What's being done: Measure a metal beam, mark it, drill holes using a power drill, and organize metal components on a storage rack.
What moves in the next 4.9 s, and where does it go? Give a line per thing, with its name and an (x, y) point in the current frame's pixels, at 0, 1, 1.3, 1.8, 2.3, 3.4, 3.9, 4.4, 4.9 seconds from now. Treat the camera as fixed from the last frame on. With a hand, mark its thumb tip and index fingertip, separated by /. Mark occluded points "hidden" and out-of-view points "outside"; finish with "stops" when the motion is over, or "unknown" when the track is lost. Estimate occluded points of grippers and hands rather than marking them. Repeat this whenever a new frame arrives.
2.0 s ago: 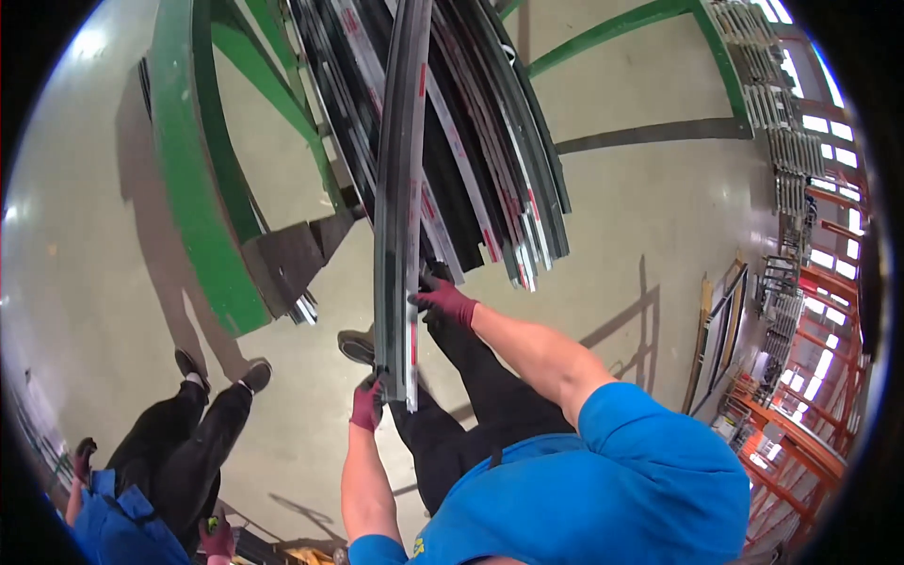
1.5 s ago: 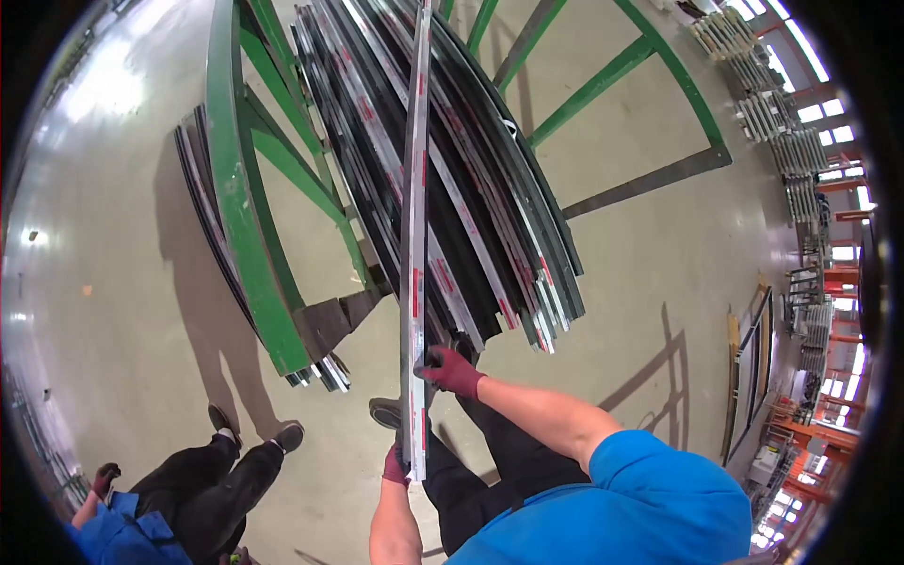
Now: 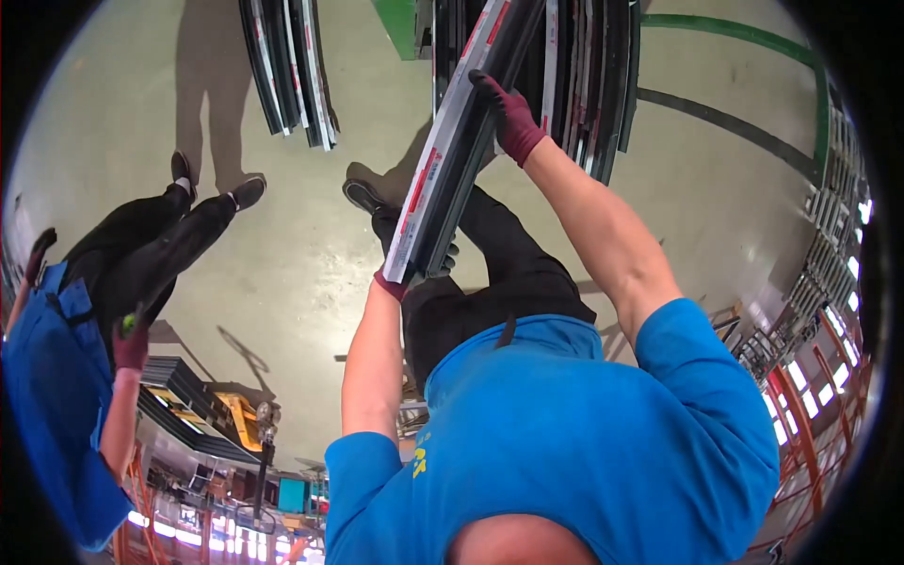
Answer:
long dark metal profile with white film: (477, 88) (481, 150) (470, 185) (469, 227) (465, 194) (350, 228) (380, 256) (350, 230) (401, 316)
left hand: (408, 213)/(446, 238) (364, 384)/(349, 376) (349, 439)/(334, 432) (372, 446)/(347, 451) (404, 427)/(389, 432) (409, 433)/(391, 451) (417, 464)/(405, 463) (414, 440)/(404, 431) (424, 440)/(417, 430)
right hand: (476, 79)/(474, 83) (496, 115)/(482, 119) (463, 206)/(455, 203) (462, 255)/(463, 242) (449, 346)/(453, 331) (380, 317)/(370, 309) (392, 323)/(389, 311) (384, 324)/(373, 323) (410, 304)/(397, 298)

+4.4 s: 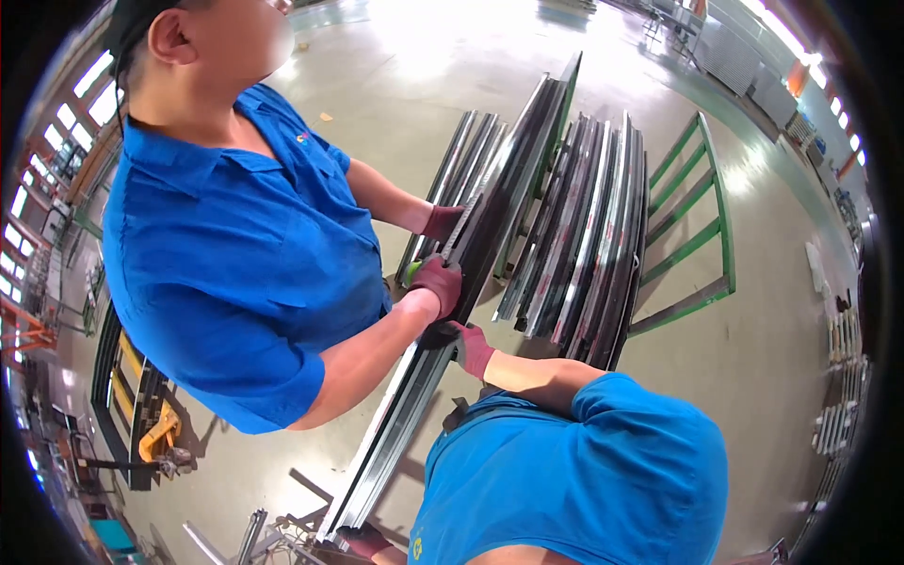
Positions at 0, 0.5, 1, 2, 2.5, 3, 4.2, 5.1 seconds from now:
long dark metal profile with white film: (463, 275) (473, 303) (472, 322) (467, 320) (468, 321) (479, 329) (444, 291) (492, 247)
left hand: (340, 519)/(334, 511) (350, 524)/(350, 514) (339, 494)/(339, 492) (352, 519)/(350, 520) (353, 521)/(352, 521) (355, 525)/(356, 517) (383, 436)/(366, 430) (398, 322)/(389, 313)
right hand: (448, 322)/(441, 322) (468, 319)/(461, 318) (480, 309)/(472, 304) (470, 305)/(459, 301) (473, 288)/(458, 296) (459, 338)/(451, 330) (426, 281)/(438, 287) (521, 374)/(531, 377)

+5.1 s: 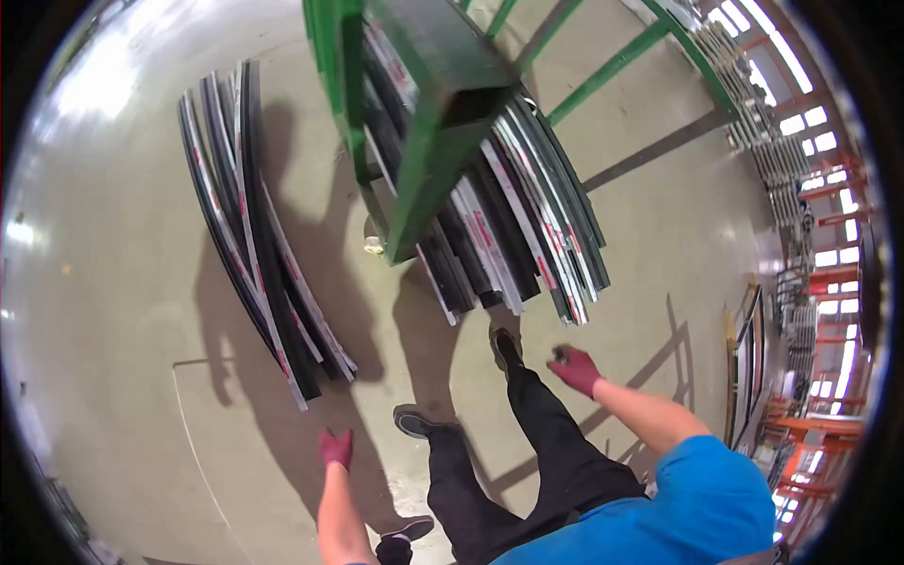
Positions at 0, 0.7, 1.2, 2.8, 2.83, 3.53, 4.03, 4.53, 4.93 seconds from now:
dark metal profile with red-labeled film: hidden (564, 128) (624, 109) (278, 401) (284, 382) (394, 159) stops
dark metal profile with silver film strip: (459, 198) (459, 198) (459, 198) (459, 198) (459, 198) (459, 198) (465, 170) (471, 168) (490, 198)
left hand: (349, 431)/(326, 429) (544, 334)/(514, 327) (569, 405)/(532, 399) (422, 508)/(407, 516) (414, 496)/(399, 505) (400, 397)/(390, 399) (516, 358)/(495, 350) (552, 387)/(535, 368) (557, 391)/(536, 375)
right hand: (550, 366)/(556, 352) (545, 283)/(553, 274) (515, 227)/(502, 224) (317, 351)/(318, 365) (322, 346)/(326, 354) (502, 281)/(537, 248) (509, 313)/(520, 281) (537, 367)/(519, 349) (540, 371)/(526, 359)

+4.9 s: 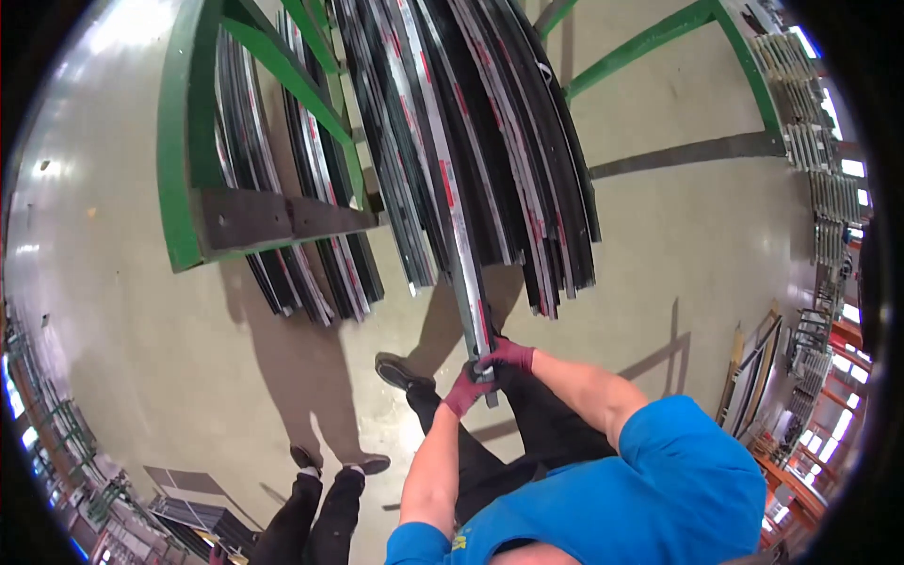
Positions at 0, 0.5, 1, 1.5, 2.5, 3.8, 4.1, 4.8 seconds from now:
dark metal profile with silver film strip: (449, 184) (470, 157) (476, 150) (449, 156) (450, 174) (433, 365) (466, 398) (491, 313)
left hand: (496, 384)/(484, 360) (515, 382)/(487, 373) (508, 376)/(487, 371) (488, 374)/(469, 367) (483, 376)/(464, 371) outside/(427, 563) outside outside
right hand: (475, 364)/(470, 346) (507, 289)/(500, 293) (500, 287)/(488, 296) (476, 297)/(465, 306) (476, 296)/(464, 307) (434, 320)/(408, 314) (476, 369)/(440, 389) (495, 240)/(494, 237)

